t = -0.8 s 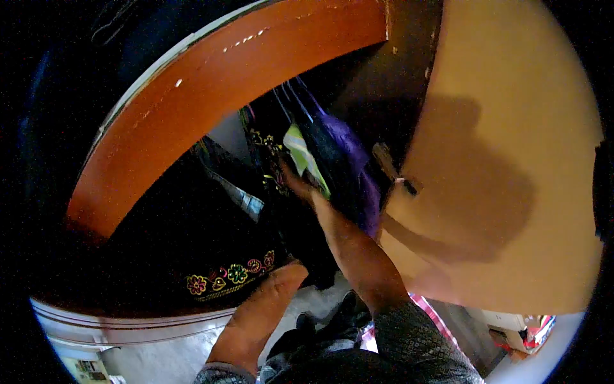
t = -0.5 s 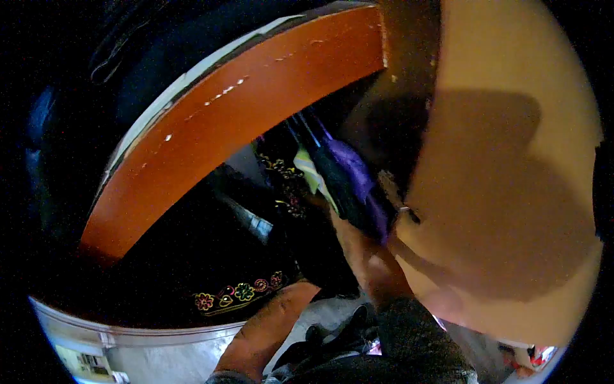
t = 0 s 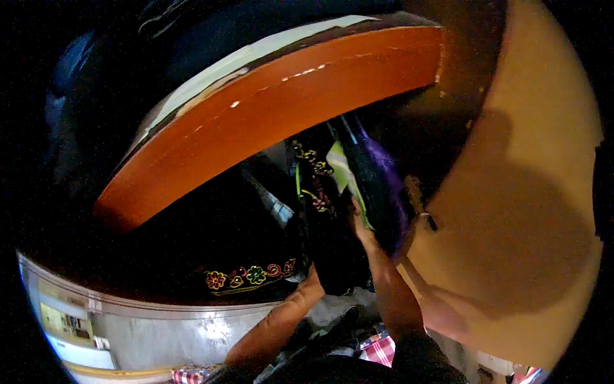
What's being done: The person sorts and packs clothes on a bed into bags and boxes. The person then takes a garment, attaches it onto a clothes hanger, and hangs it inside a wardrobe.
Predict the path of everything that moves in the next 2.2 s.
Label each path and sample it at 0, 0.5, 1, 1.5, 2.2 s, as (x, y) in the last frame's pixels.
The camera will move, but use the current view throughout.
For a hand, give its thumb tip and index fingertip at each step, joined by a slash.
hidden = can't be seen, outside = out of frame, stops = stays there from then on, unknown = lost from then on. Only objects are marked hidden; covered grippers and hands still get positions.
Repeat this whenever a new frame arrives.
black garment with floral embroidery: (327, 216) (324, 213) (336, 202) (338, 202) (332, 194)
bunch of colorful plastic hangers: (297, 180) (301, 181) (306, 182) (311, 183) (314, 189)
left hand: (333, 257)/(329, 232) (347, 241)/(341, 213) (338, 252)/(335, 222) (324, 221)/(304, 197) (337, 254)/(312, 221)
right hand: (344, 196)/(344, 191) (333, 233)/(337, 197) (338, 227)/(339, 191) (341, 219)/(344, 197) (323, 202)/(334, 186)

